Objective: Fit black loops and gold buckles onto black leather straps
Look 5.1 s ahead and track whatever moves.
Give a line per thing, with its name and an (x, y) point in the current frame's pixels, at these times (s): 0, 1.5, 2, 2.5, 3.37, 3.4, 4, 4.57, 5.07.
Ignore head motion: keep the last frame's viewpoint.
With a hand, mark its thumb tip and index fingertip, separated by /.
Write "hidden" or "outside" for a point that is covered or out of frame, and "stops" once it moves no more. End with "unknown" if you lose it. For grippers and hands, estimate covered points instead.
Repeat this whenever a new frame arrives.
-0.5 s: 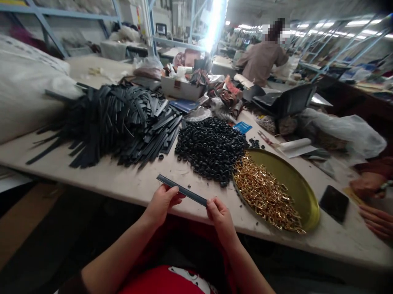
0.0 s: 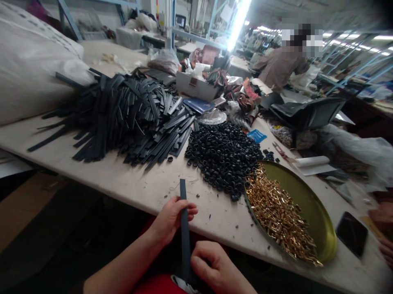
black leather strap: (185, 229) (173, 195) (179, 246) (179, 243) (200, 232) (200, 233) (212, 225) (206, 220) (207, 221)
small black loop: hidden hidden hidden (223, 206) (239, 201) stops
left hand: (190, 202)/(189, 202) (183, 200)/(184, 197) (196, 214)/(190, 215) (196, 212)/(190, 214) (205, 234)/(198, 247) (205, 236)/(197, 248) (213, 227)/(212, 219) (206, 226)/(200, 229) (210, 229)/(200, 235)
right hand: (194, 255)/(199, 269) (234, 203)/(235, 204) (218, 205)/(223, 210) (231, 210)/(219, 200) (217, 227)/(216, 221) (217, 229)/(216, 223) (210, 229)/(210, 225) (258, 201)/(256, 200) (254, 199)/(256, 202)

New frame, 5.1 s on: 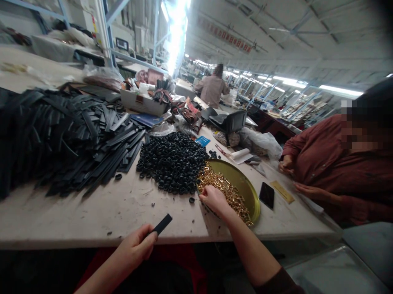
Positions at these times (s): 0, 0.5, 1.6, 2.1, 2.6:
black leather strap: (158, 228) (175, 203) hidden hidden (173, 234)
gold buckle: (201, 194) (192, 206) hidden hidden (166, 238)
left hand: (161, 234)/(153, 245) (181, 207)/(178, 216) unknown
right hand: (203, 194)/(205, 196) (191, 205)/(190, 205) unknown

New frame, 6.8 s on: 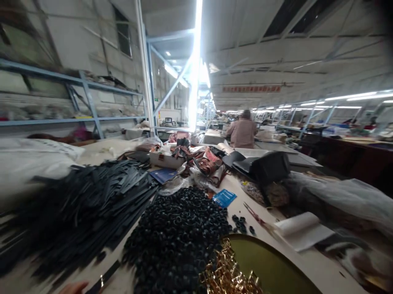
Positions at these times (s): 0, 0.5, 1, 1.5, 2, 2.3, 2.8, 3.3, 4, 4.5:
yellow paper card: hidden hidden (284, 237) (224, 263) (229, 263) (228, 266) (215, 276) (215, 276) (215, 276) (222, 271)
gray-blue pen: hidden hidden hidden (243, 248) (223, 246) outside outside outside outside (187, 256)
translucent pen cap: hidden hidden hidden hidden hidden (283, 277) outside outside outside (196, 248)

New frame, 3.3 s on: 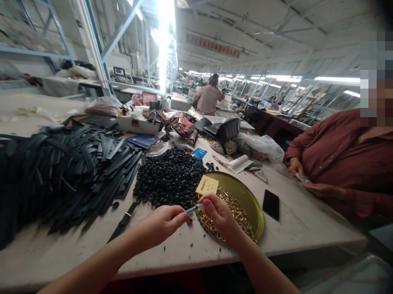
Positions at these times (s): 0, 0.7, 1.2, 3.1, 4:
yellow paper card: (207, 186) (207, 186) (208, 186) (171, 130) (155, 137)
gray-blue pen: (192, 210) (191, 217) (191, 183) (145, 143) (135, 141)
translucent pen cap: (199, 207) (195, 215) (195, 178) (147, 141) hidden
dark blue notebook: (142, 141) (142, 141) (142, 141) (134, 139) (134, 139)
left hand: (191, 214)/(186, 228) (190, 221)/(183, 235) (188, 190)/(189, 194) (144, 145)/(141, 143) (139, 141)/(138, 142)
right hand: (205, 201)/(201, 207) (199, 209)/(197, 215) (218, 186)/(219, 187) (171, 130)/(171, 131) (158, 135)/(158, 133)

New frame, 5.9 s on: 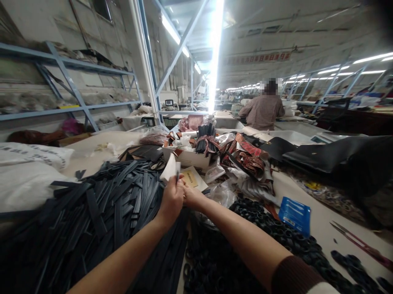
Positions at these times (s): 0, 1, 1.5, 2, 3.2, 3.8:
right hand: (180, 198)/(175, 185) outside unknown

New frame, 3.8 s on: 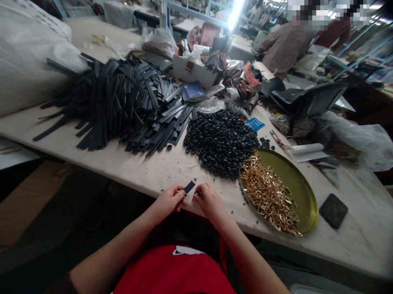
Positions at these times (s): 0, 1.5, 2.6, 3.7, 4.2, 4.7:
black leather strap: (187, 189) (192, 201) (197, 214) (193, 230) (194, 209) (196, 201)
small black loop: (198, 193) (201, 198) (199, 211) (193, 226) (195, 208) (197, 202)
gold buckle: (184, 194) (190, 200) hidden hidden hidden hidden
left hand: (186, 192)/(188, 193) (192, 201)/(193, 196) (199, 220)/(202, 213) (194, 231)/(190, 244) (194, 211)/(188, 225) (196, 199)/(187, 215)
right hand: (197, 196)/(195, 194) (211, 194)/(201, 197) (203, 208)/(204, 206) (199, 226)/(194, 219) (199, 210)/(191, 207) (202, 201)/(194, 194)

